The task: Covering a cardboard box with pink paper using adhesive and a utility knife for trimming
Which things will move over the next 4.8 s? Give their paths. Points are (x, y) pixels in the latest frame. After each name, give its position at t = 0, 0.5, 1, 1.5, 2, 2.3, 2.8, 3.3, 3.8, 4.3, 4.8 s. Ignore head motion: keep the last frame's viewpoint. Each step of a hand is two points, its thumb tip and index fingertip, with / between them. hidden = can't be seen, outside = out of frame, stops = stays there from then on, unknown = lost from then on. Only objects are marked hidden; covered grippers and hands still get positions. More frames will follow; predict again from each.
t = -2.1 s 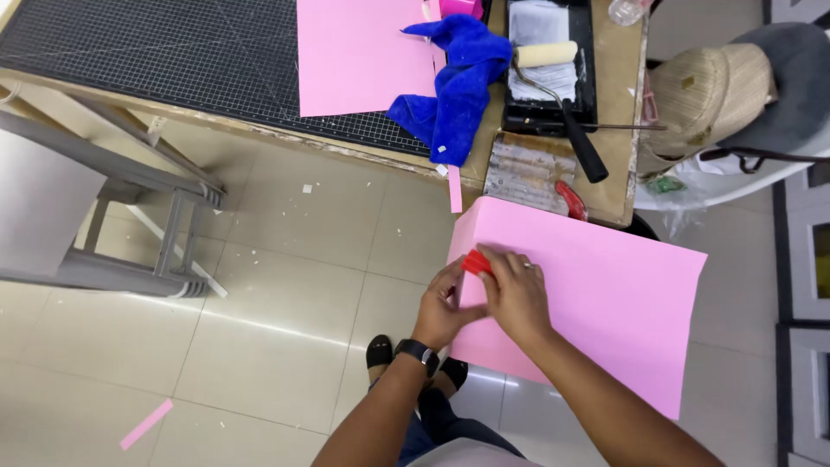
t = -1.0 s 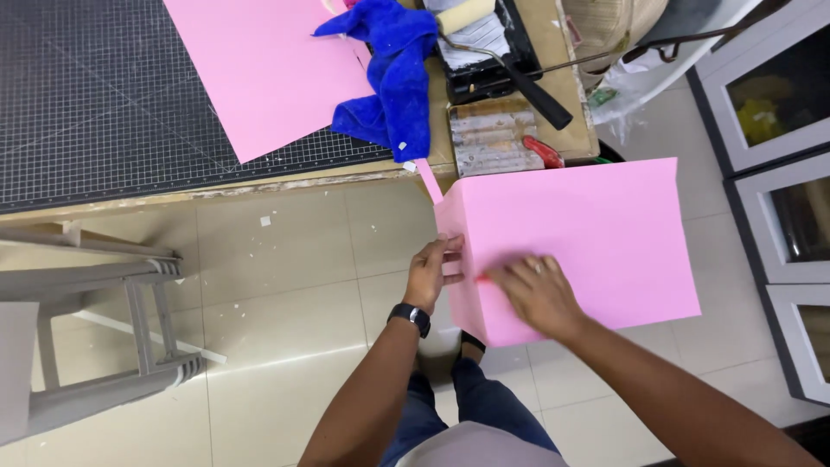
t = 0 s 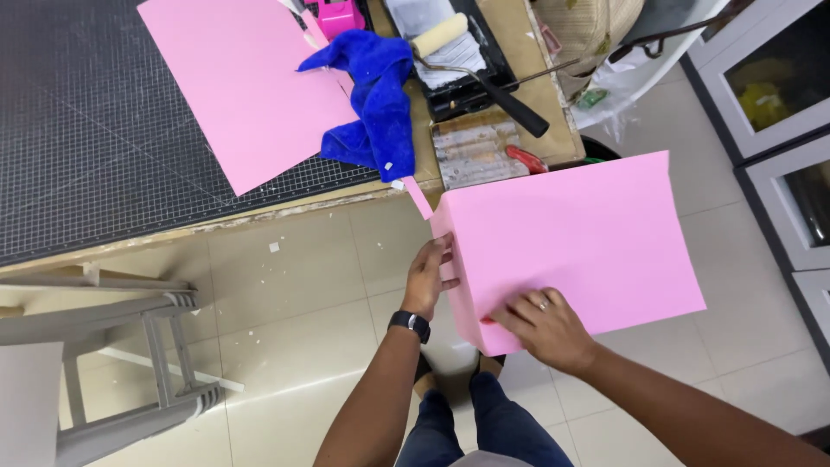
cardboard box covered in pink paper: (568, 252) (568, 249) (570, 250) (569, 250) (554, 285) (559, 284) (550, 286) (506, 277) (528, 284) (525, 280) (524, 275)
red plastic scraper: (490, 319) (517, 255) (601, 270) (591, 344) (573, 376) (547, 375) (597, 401) (666, 373) (550, 239) (522, 249) (485, 219)
left hand: (440, 241)/(450, 235) (459, 240)/(452, 237) (463, 242)/(440, 230) (481, 220)/(419, 176) (499, 281)/(505, 243) (586, 278)/(595, 231) (587, 302)/(594, 277) (595, 318)/(600, 298) (524, 282)/(525, 241) (489, 281)/(467, 238) (481, 278)/(422, 242)
right hand: (509, 326)/(495, 313) (535, 275)/(531, 263) (600, 290)/(601, 270) (570, 343)/(574, 334) (556, 373)/(565, 369) (552, 366)/(556, 342) (595, 411)/(584, 371) (657, 384)/(641, 354) (565, 250)/(547, 229) (543, 266)/(530, 248) (501, 229)/(489, 218)

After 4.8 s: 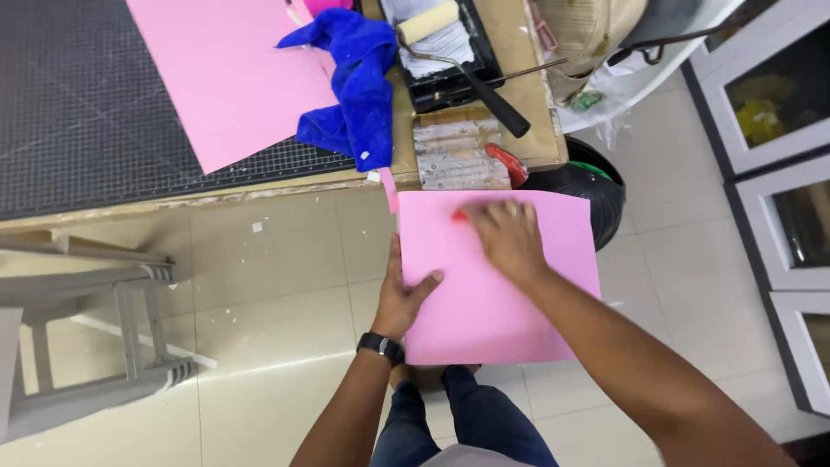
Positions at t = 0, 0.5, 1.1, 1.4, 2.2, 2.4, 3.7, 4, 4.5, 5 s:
cardboard box covered in pink paper: (493, 276) (496, 277) (507, 270) (508, 271) (513, 262) (513, 266) (532, 266) (518, 270) stops
red plastic scraper: (462, 215) (432, 199) (438, 240) (433, 210) (448, 333) (446, 334) (558, 312) (501, 325) (475, 331) (476, 331)
left hand: (448, 276)/(394, 233) (451, 277)/(399, 234) (473, 277)/(418, 231) (468, 278)/(416, 230) (450, 254)/(424, 224) (451, 254)/(424, 225) (488, 348)/(498, 295) (448, 310)/(477, 297) (465, 283)/(478, 291) (463, 280)/(475, 293)
right hand: (477, 227)/(466, 214) (444, 208)/(435, 193) (452, 245)/(441, 234) (445, 220)/(438, 209) (464, 338)/(450, 324) (461, 339)/(449, 328) (557, 329)/(568, 309) (505, 347)/(506, 317) (479, 352)/(478, 329) (484, 351)/(482, 320)

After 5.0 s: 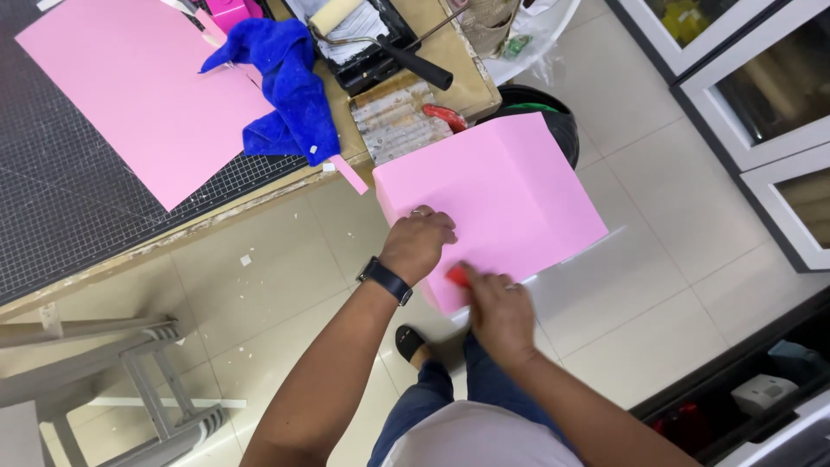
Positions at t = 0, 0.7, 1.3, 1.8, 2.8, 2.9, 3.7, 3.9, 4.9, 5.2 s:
cardboard box covered in pink paper: (485, 208) (488, 211) (488, 209) (453, 235) (438, 245) (438, 245) (451, 232) stops
red plastic scraper: (459, 276) (547, 237) (553, 224) (538, 250) (483, 211) (498, 244) (459, 183) (443, 153) (454, 141) (470, 198)
left hand: (436, 236)/(452, 246) (437, 235)/(451, 245) (476, 217)/(490, 215) (504, 200)/(506, 189) (494, 174)/(494, 165) (495, 174)/(494, 163) (444, 185)/(445, 150) (447, 227)/(437, 191) (438, 240)/(427, 205) (427, 235)/(342, 218)
right hand: (472, 293)/(461, 265) (547, 252)/(556, 230) (540, 233)/(548, 212) (533, 260)/(529, 233) (499, 209)/(485, 207) (519, 244)/(509, 243) (475, 187)/(462, 181) (455, 157)/(443, 147) (465, 147)/(451, 134) (490, 200)/(472, 192)

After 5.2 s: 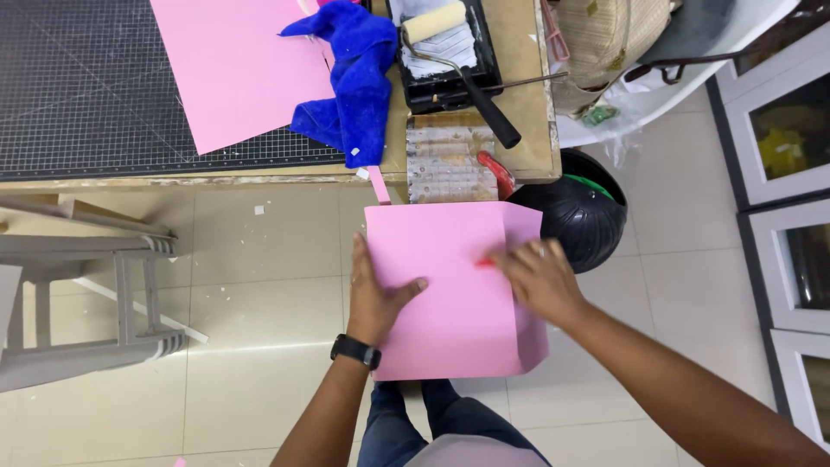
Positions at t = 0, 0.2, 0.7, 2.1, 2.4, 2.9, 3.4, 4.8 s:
cardboard box covered in pink paper: (451, 288) (452, 285) (448, 287) (477, 287) (479, 287) (480, 288) (475, 286) (471, 289)
red plastic scraper: (486, 262) (471, 203) (432, 209) (427, 210) (424, 212) (422, 203) (426, 217) (519, 329)
left hand: (429, 284)/(354, 231) (430, 280)/(358, 227) (425, 278)/(356, 229) (454, 284)/(392, 230) (454, 285)/(394, 231) (455, 284)/(394, 229) (409, 276)/(404, 248) (418, 287)/(405, 248)
right hand: (506, 272)/(491, 258) (479, 210)/(471, 196) (441, 215)/(434, 202) (439, 217)/(427, 200) (433, 218)/(429, 204) (431, 212)/(421, 185) (439, 235)/(435, 210) (515, 360)/(529, 329)

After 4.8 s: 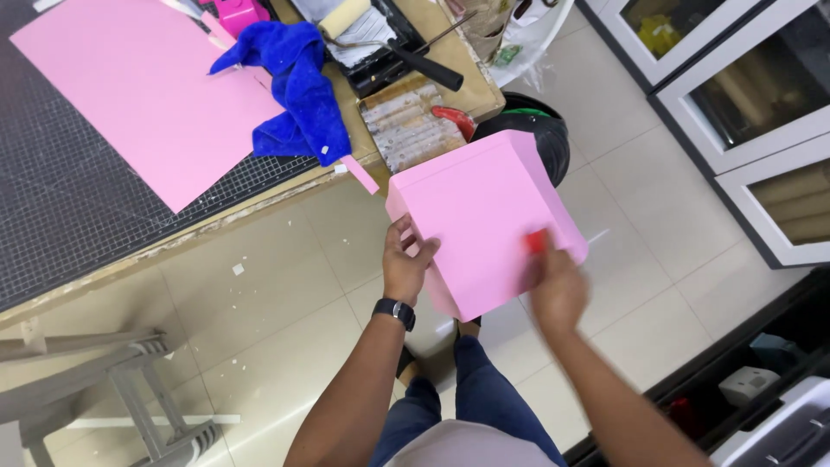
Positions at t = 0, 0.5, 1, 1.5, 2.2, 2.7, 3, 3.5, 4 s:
cardboard box covered in pink paper: (482, 223) (486, 221) (489, 224) (493, 213) (490, 204) (479, 208) stops
red plastic scraper: (536, 241) (465, 285) (475, 285) (587, 231) (495, 265) (529, 231) (478, 130) (483, 131) (431, 161)
left hand: (437, 241)/(410, 215) (435, 242)/(409, 219) (436, 242)/(408, 219) (521, 291)/(511, 231) (501, 289)/(490, 229) (491, 292)/(493, 233) (492, 292)/(494, 236) (497, 294)/(493, 237) (409, 265)/(408, 243)
right hand: (544, 267)/(543, 237) (476, 310)/(471, 274) (495, 307)/(480, 276) (584, 242)/(598, 212) (509, 281)/(497, 250) (551, 234)/(527, 221) (488, 138)/(474, 123) (492, 140)/(480, 120) (447, 169)/(438, 158)

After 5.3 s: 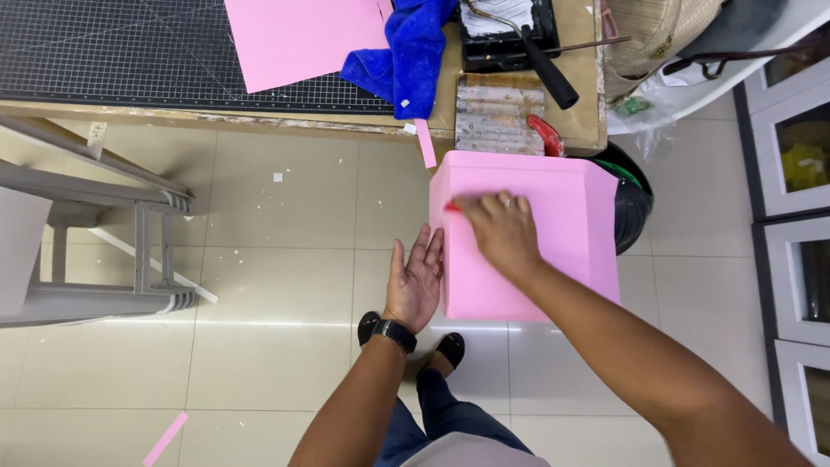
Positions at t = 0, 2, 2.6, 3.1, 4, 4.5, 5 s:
cardboard box covered in pink paper: (521, 236) (360, 387) outside outside outside stops
red plastic scraper: (454, 206) (492, 114) stops
left hand: (392, 243)/(428, 223) (258, 393)/(284, 353) outside outside outside (256, 38)/outside (281, 65)/(280, 15)
right hand: (472, 219)/(456, 203) (420, 414)/(420, 392) outside outside (266, 19)/(276, 2) (390, 3)/outside outside

